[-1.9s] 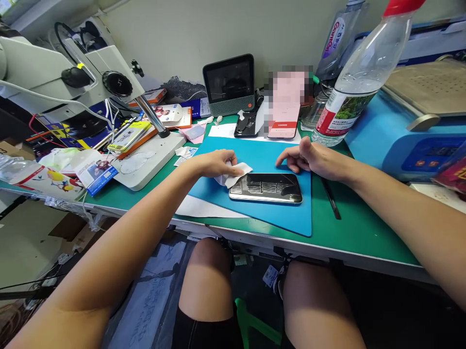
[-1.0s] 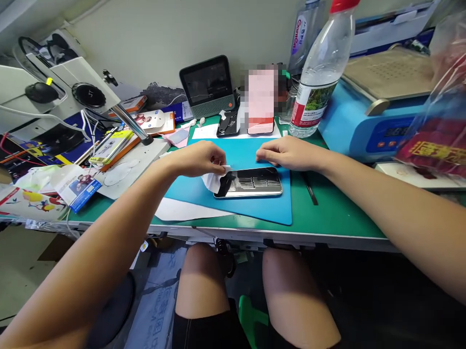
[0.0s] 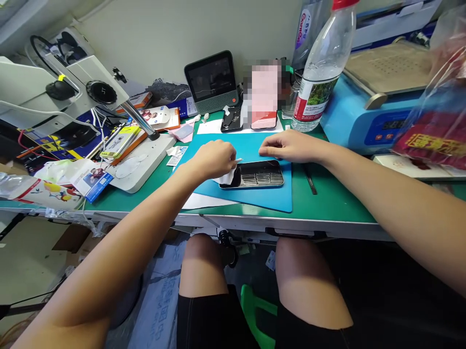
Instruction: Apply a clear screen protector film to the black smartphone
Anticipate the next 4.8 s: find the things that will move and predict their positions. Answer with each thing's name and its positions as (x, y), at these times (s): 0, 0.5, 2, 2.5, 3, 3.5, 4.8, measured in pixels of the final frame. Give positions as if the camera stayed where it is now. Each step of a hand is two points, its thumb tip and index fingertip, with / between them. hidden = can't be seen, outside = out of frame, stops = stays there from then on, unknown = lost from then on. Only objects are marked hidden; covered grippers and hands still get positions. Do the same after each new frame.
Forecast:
white cleaning wipe: (226, 176) (230, 178) (237, 160) (240, 155) (224, 174) (233, 170) (227, 178)
left hand: (233, 163)/(229, 167) (237, 163)/(231, 170) (231, 163)/(231, 166) (233, 158)/(235, 161) (226, 167)/(221, 161) (241, 187)/(240, 175) (261, 205)/(241, 177)
right hand: (256, 154)/(263, 158) (256, 153)/(262, 158) (256, 157)/(260, 157) (256, 156)/(261, 157) (256, 157)/(261, 158) (260, 143)/(260, 159) (262, 139)/(260, 159)

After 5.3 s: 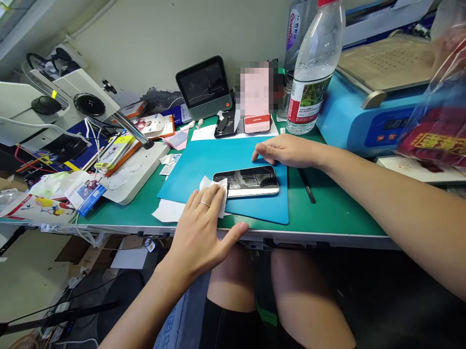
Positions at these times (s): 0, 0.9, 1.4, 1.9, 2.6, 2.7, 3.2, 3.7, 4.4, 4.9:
white cleaning wipe: (214, 189) (230, 172) (260, 171) (220, 184) (222, 171) (231, 170) (253, 177) (217, 182) (201, 185) (201, 185)
left hand: (246, 218)/(229, 188) (262, 197)/(240, 169) (297, 210)/(272, 173) (247, 217)/(233, 185) (257, 196)/(235, 167) (271, 198)/(245, 167) (289, 223)/(268, 180) (217, 198)/(226, 189) (213, 190)/(214, 171) (216, 200)/(216, 174)
right hand: (252, 145)/(255, 164) (271, 199)/(255, 170) (272, 199)/(250, 168) (265, 194)/(246, 164) (274, 195)/(248, 167) (275, 195)/(246, 164) (275, 195)/(244, 160) (267, 189)/(247, 164) (206, 199)/(216, 175) (207, 211)/(214, 178)

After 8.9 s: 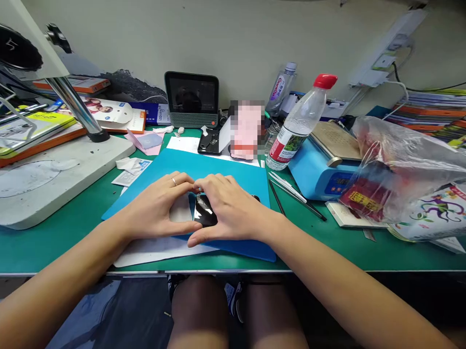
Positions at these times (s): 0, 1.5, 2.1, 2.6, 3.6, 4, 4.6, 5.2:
white cleaning wipe: (181, 208) (177, 211) (194, 190) (215, 227) (201, 210) (253, 205) (233, 209) (251, 221)
clear screen protector with black border: (203, 203) (234, 179) stops
left hand: (202, 224)/(202, 195) (186, 197)/(192, 193) (198, 181)/(192, 184) (218, 251)/(222, 228) (220, 250)/(210, 208) (299, 254)/(257, 204) (267, 253)/(242, 208) (281, 277)/(258, 224)
right hand: (186, 240)/(193, 194) (252, 188)/(255, 142) (279, 192)/(254, 147) (274, 190)/(252, 148) (272, 184)/(241, 168) (279, 175)/(243, 167) (283, 176)/(250, 183) (284, 175)/(254, 183)

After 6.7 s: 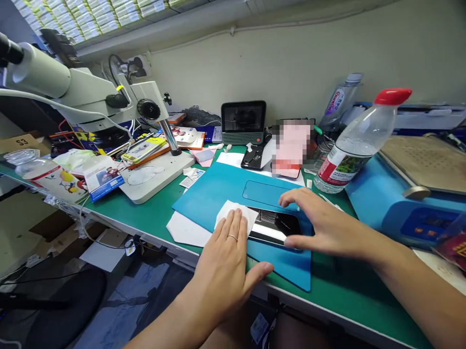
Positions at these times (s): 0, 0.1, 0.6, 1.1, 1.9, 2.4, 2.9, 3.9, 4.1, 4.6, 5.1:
white cleaning wipe: (236, 216) (236, 215) (234, 215) (231, 213) (263, 219) (235, 209) (256, 220) (251, 215) (272, 219) (243, 225) (232, 208)
left hand: (272, 264)/(244, 217) (270, 264)/(244, 218) (255, 266)/(253, 218) (243, 255)/(245, 213) (297, 280)/(279, 224) (253, 252)/(245, 212) (296, 287)/(277, 227) (296, 280)/(271, 220) (340, 308)/(298, 228) (298, 319)/(267, 232) (267, 258)/(244, 211)
right hand: (283, 238)/(282, 210) (282, 252)/(283, 218) (280, 254)/(286, 227) (278, 253)/(288, 226) (283, 264)/(267, 201) (282, 264)/(266, 204) (291, 261)/(273, 210) (287, 258)/(282, 220) (287, 255)/(286, 223) (288, 253)/(282, 225) (292, 233)/(278, 223)

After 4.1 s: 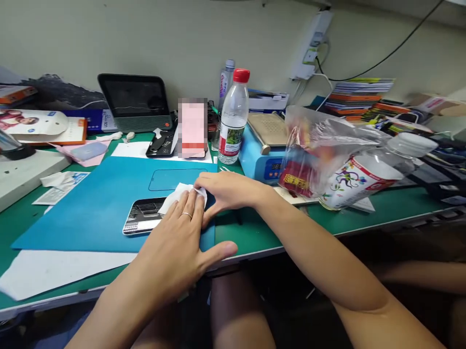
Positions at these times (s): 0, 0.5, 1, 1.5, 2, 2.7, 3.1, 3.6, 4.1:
white cleaning wipe: (182, 197) (150, 215) (135, 202) (174, 195) (189, 206) (130, 203) (116, 193) (105, 205) (105, 205)
left hand: (229, 247)/(205, 196) (204, 275)/(175, 212) (175, 237)/(152, 199) (222, 231)/(193, 192) (232, 252)/(202, 205) (126, 230)/(133, 207) (102, 199)/(107, 203) (150, 164)/(161, 158) (147, 150)/(165, 160)
right hand: (195, 225)/(196, 196) (189, 224)/(192, 199) (185, 203)/(189, 199) (193, 181)/(192, 198) (197, 171)/(196, 189) (183, 184)/(185, 165) (178, 187)/(172, 157) (177, 186)/(172, 158) (174, 184)/(166, 157)

